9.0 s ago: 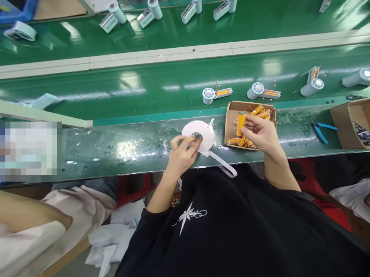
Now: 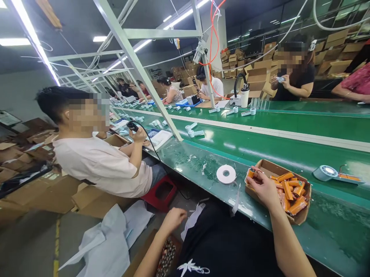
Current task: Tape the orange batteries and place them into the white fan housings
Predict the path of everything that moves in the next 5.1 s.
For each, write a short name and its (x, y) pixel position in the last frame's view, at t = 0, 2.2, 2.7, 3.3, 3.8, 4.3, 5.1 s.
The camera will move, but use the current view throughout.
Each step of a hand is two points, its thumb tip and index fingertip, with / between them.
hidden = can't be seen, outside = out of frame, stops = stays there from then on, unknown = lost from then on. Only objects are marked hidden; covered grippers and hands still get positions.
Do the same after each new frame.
orange battery: (252, 174) (246, 183) (246, 183) (247, 182) (247, 181) (255, 175) (249, 175)
right hand: (246, 178)/(248, 169) (238, 182)/(242, 174) (238, 181)/(242, 174) (239, 182)/(243, 173) (240, 182)/(244, 173) (251, 178)/(252, 169) (248, 178)/(247, 168)

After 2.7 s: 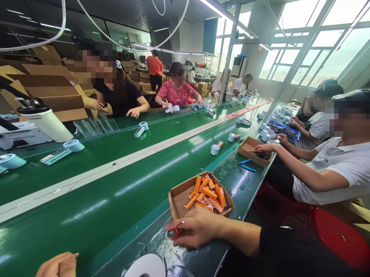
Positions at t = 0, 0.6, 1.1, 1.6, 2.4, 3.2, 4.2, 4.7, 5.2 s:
orange battery: (178, 233) (178, 232) (177, 231) (171, 222) (162, 236) (164, 235) (171, 216) (185, 231) (151, 208)
white fan housing: hidden outside outside outside outside outside (3, 276) (33, 250) (111, 217)
right hand: (169, 250)/(164, 231) (171, 249)/(164, 229) (173, 247)/(165, 229) (180, 223)/(172, 213) (177, 228)/(166, 222) (177, 230)/(166, 222) (184, 215)/(182, 197) (195, 221)/(189, 210) unknown

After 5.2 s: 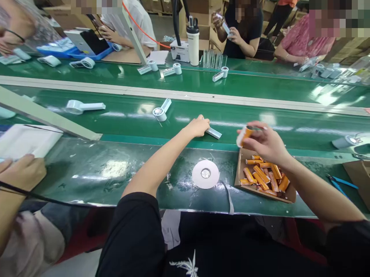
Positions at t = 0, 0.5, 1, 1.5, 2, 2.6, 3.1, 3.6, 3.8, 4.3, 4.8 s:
white tape roll: (206, 174) (206, 174) (206, 174) (202, 173) (183, 168) (206, 179) (217, 187) (220, 188) (221, 186) (203, 181) (202, 181)
orange battery: (236, 144) (222, 126) (219, 129) (234, 138) stops
orange battery: hidden hidden hidden hidden hidden (252, 180) (248, 189) (246, 192) (256, 173) (257, 186) (218, 203)
white fan housing: (208, 130) (214, 129) (214, 129) (227, 134) stops
left hand: (205, 133)/(206, 132) (214, 124)/(214, 126) (216, 119)/(220, 118) (200, 190)/(207, 180) (196, 183)/(188, 170) (210, 194)/(207, 183) (208, 199)/(219, 191) (211, 199)/(222, 191) (219, 199)/(225, 187) (208, 199)/(207, 185) (227, 208)/(226, 207)

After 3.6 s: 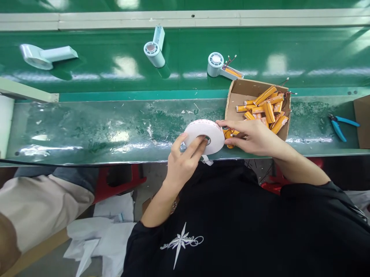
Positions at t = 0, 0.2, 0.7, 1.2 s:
white tape roll: (204, 138) (204, 135) (185, 133) (183, 132)
orange battery: (230, 137) (241, 113) (239, 127) (201, 151)
left hand: (197, 149)/(207, 140) (205, 148)/(209, 135) (194, 150)/(191, 137) (210, 155)/(209, 154)
right hand: (225, 139)/(214, 124) (227, 124)/(226, 102) (240, 128)/(247, 98) (213, 159)/(197, 143)

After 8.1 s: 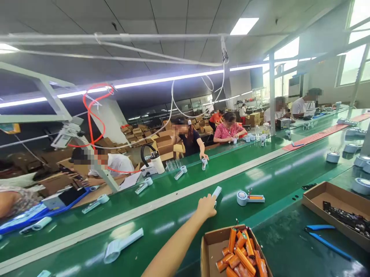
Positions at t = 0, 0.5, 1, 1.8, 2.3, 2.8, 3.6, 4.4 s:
orange battery: hidden (275, 270) (231, 193) (224, 195) (231, 193) (223, 197) (211, 224) (216, 217)
white fan housing: (214, 195) (212, 193) (219, 201) (220, 194) (224, 193) (217, 197) (205, 225) (214, 221)
left hand: (215, 210)/(213, 199) (212, 200)/(211, 193) (215, 205)/(217, 205) (219, 193)/(220, 191) (204, 220)/(207, 211) outside (201, 233)/(202, 218) (210, 219)/(211, 220)

